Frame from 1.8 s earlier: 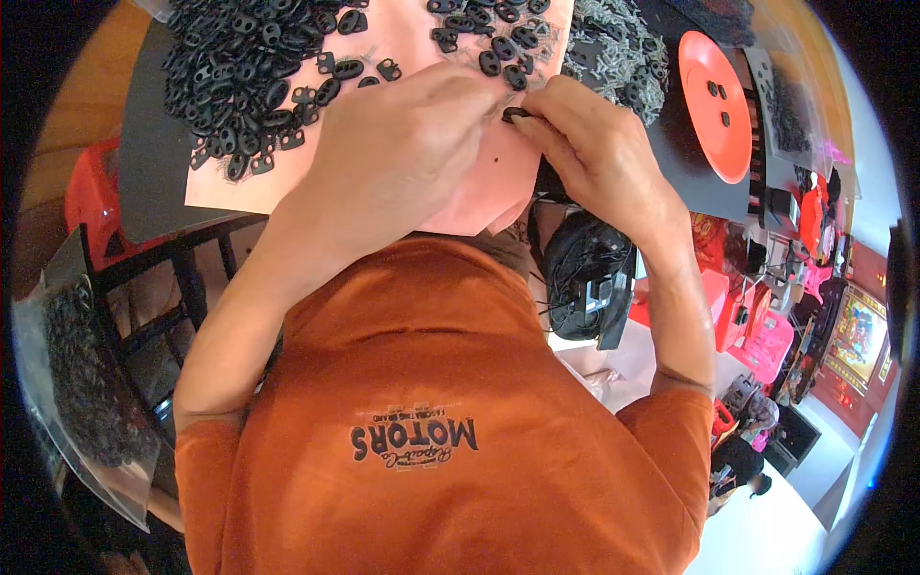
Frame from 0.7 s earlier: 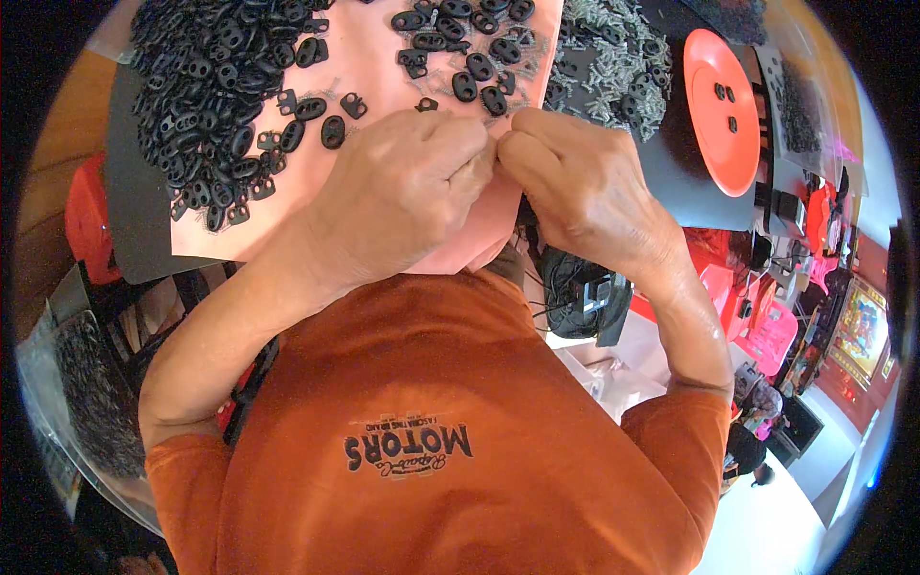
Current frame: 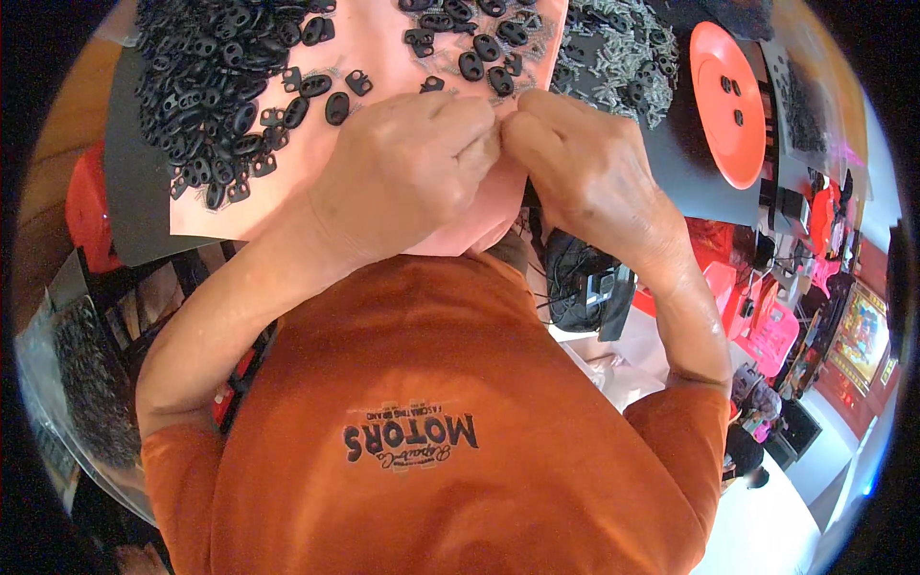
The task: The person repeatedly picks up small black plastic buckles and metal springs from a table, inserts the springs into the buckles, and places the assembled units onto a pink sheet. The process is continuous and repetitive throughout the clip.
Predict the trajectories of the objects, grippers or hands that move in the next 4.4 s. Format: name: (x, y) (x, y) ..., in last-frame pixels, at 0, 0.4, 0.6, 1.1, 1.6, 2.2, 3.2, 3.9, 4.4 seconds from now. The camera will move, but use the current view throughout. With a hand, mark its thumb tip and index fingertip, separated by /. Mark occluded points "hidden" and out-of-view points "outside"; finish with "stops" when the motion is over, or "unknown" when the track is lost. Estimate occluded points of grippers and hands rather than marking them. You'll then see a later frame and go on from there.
black oval buckle: hidden (503, 133) (489, 148) (465, 142) (459, 153) (454, 137) (410, 155) (717, 90) (717, 90)
left hand: (479, 143)/(465, 147) (478, 121)/(487, 109) (478, 126)/(473, 145) (449, 107)/(459, 135) (453, 119)/(455, 151) (446, 132)/(438, 160) (383, 150)/(404, 208) (378, 168)/(412, 187) (385, 172)/(415, 194)
right hand: (528, 159)/(525, 139) (523, 129)/(532, 117) (508, 136)/(513, 126) (479, 167)/(496, 125) (468, 173)/(491, 153) (472, 122)/(485, 130) (432, 168)/(422, 119) (751, 104)/(746, 101) (488, 23)/outside

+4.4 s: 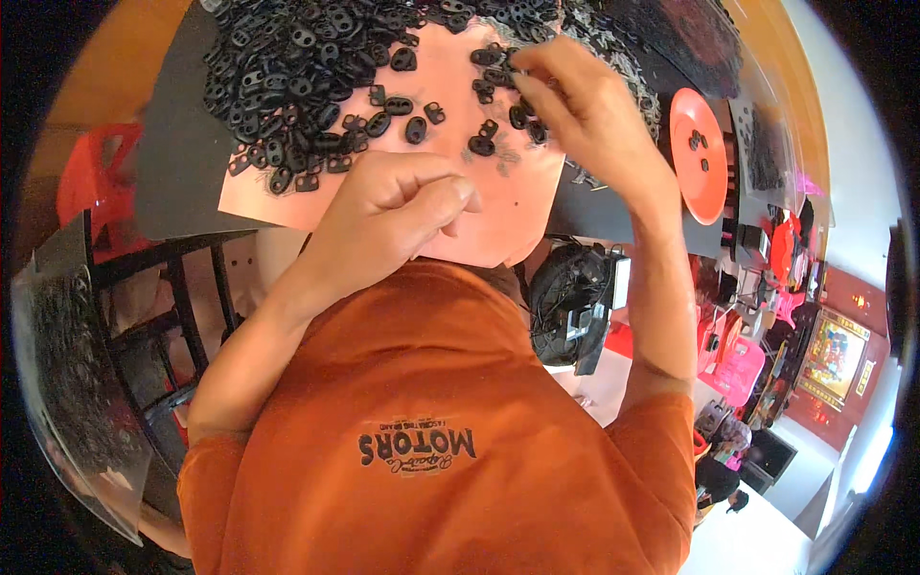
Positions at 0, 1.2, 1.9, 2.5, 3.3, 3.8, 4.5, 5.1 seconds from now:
black two-hole buckle insert: hidden hidden (444, 185) (461, 186) stops
left hand: (463, 188)/(474, 212) (462, 179)/(476, 206) (434, 155)/(431, 210) (447, 194)/(431, 220) (456, 189)/(453, 215) stops
right hand: (535, 86)/(531, 66) (484, 95)/(488, 84) (446, 182)/(455, 166) (496, 144)/(491, 131) (520, 64)/(520, 52) (504, 72)/(501, 63) (511, 66)/(504, 48) (473, 63)/(492, 57)

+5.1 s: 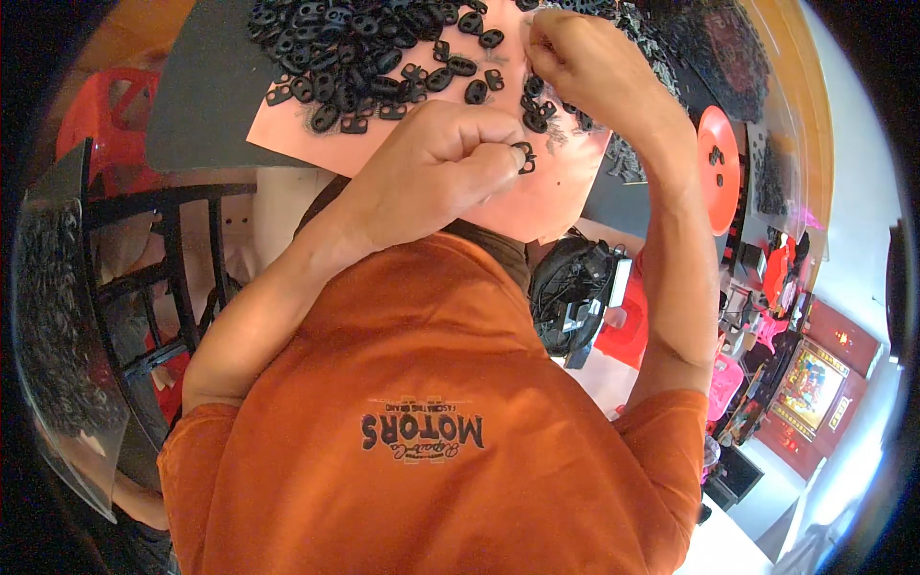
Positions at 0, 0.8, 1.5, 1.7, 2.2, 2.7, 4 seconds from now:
black two-hole buckle insert: (523, 157) (524, 131) (525, 128) (524, 130) stops
left hand: (511, 157)/(500, 181) (519, 131)/(516, 157) (522, 130)/(525, 149) (522, 133)/(523, 155) (523, 134)/(526, 149) (522, 137)/(523, 154) (515, 138)/(513, 161)
right hand: (536, 42)/(553, 41) (563, 103)/(556, 110) (550, 115)/(544, 122) (544, 121)/(539, 127) (546, 114)/(541, 123) (543, 113)/(538, 120) (551, 117)/(543, 128)

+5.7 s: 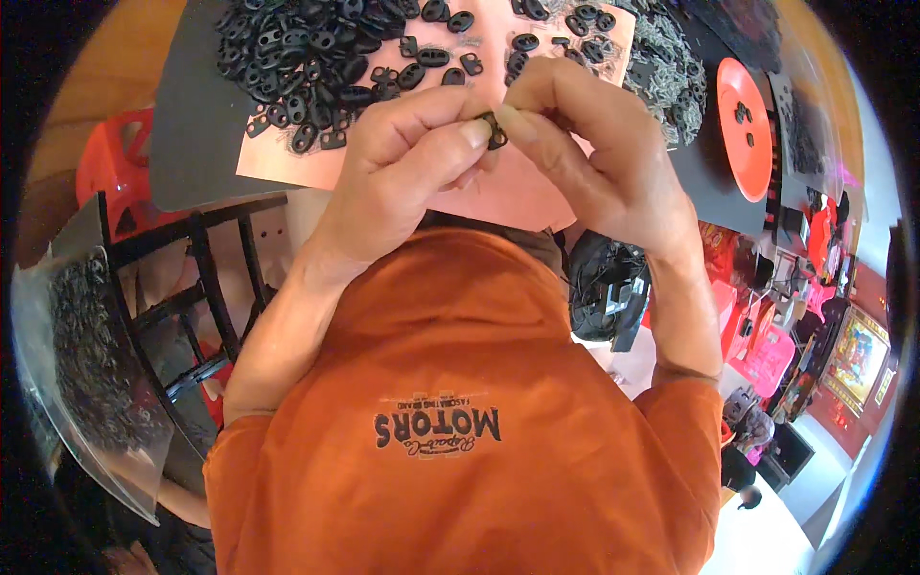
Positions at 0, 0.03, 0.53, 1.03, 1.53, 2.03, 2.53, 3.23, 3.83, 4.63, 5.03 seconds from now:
black two-hole buckle insert: (492, 131) (493, 131) (501, 152) (503, 151) (502, 144) (502, 147) (500, 138) (506, 134) stops
small metal spring: hidden hidden hidden (524, 147) (522, 140) (522, 142) (521, 133) (526, 128) (528, 133) hidden hidden
black oval buckle: (526, 43) (526, 43) (526, 43) (526, 43) (526, 43) (516, 32) (530, 60) (552, 115) (549, 125) (538, 129) (532, 126)
left hand: (478, 128)/(510, 128) (480, 128)/(511, 129) (488, 148)/(495, 173) (490, 150)/(480, 179) (486, 142)/(473, 179) (489, 146)/(469, 179) (487, 134)/(481, 168) (497, 135)/(501, 154) (503, 137)/(496, 169) (500, 145)/(496, 176) (511, 142)/(505, 173)
right hand: (520, 116)/(524, 121) (517, 119)/(523, 122) (506, 164)/(518, 141) (558, 108)/(559, 108) (522, 7)/outside (512, 34)/(527, 28) (518, 22)/(545, 26) (559, 82)/(554, 122) (555, 94)/(552, 130) (539, 106)/(547, 131) (532, 106)/(540, 125)

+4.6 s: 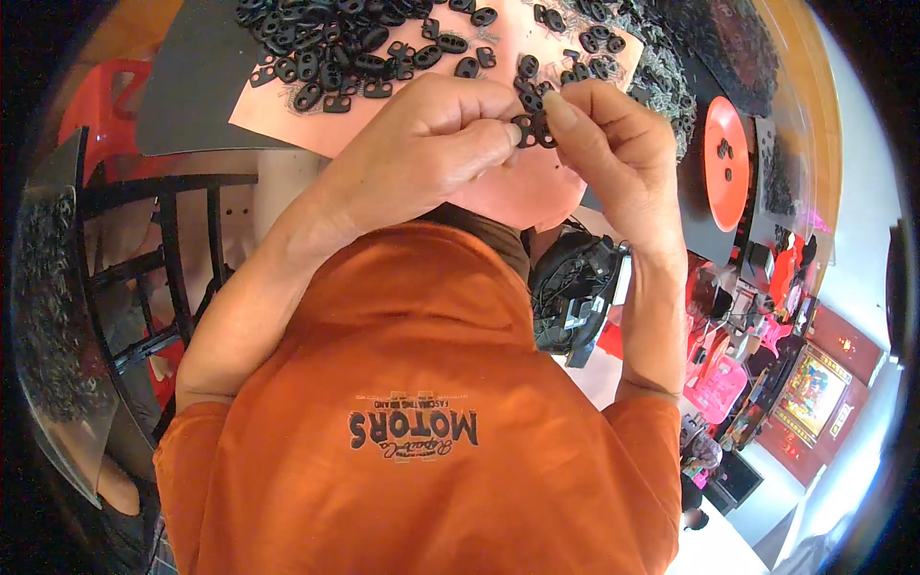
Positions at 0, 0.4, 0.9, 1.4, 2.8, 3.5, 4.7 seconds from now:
black oval buckle: (543, 128) (537, 125) (529, 121) (523, 130) (529, 161) (530, 152) (521, 154)
left hand: (505, 136)/(496, 165) (518, 134)/(505, 165) (512, 134)/(517, 155) (504, 123)/(514, 149) (526, 134)/(493, 173) (516, 129)/(487, 168) (503, 145)/(464, 169)
right hand: (550, 106)/(550, 132) (543, 104)/(544, 126) (537, 100)/(533, 124) (498, 161)/(521, 102) (524, 187)/(530, 188) (532, 166)/(545, 186) (488, 183)/(535, 148)

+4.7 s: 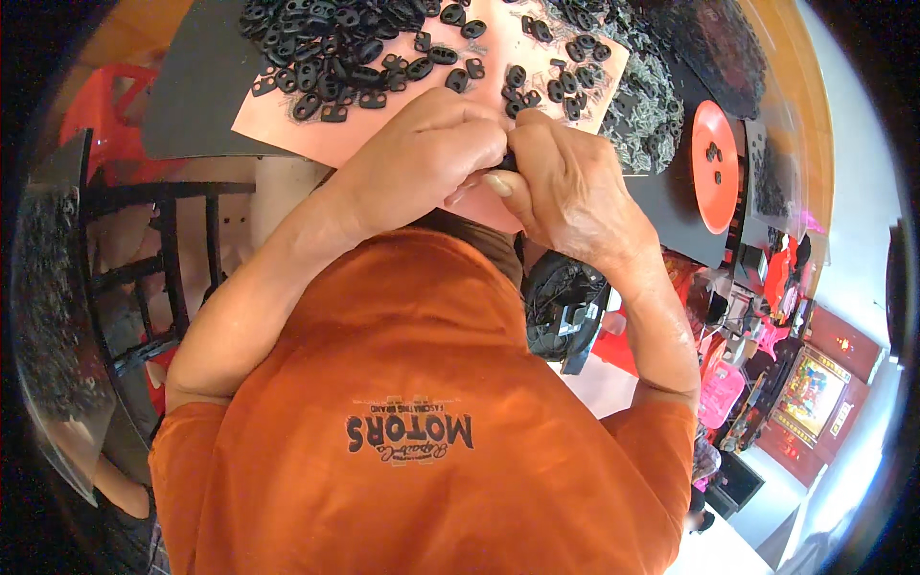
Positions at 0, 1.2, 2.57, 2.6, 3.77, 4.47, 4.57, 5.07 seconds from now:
black oval buckle: (507, 160) (511, 160) (720, 177) stops
left hand: (491, 152)/(454, 175) (492, 146)/(461, 181) (503, 171)/(458, 186) (505, 172)/(460, 187) (508, 176)/(469, 184) (506, 177)/(459, 188) (506, 180)/(459, 189) (510, 181)/(468, 190)
right hand: (477, 188)/(522, 154) (504, 190)/(521, 157) (577, 43)/(581, 37) (571, 38)/(576, 34) (556, 35)/(552, 24) (527, 40)/(542, 34) (520, 39)/(536, 34) (516, 33)/(531, 35)

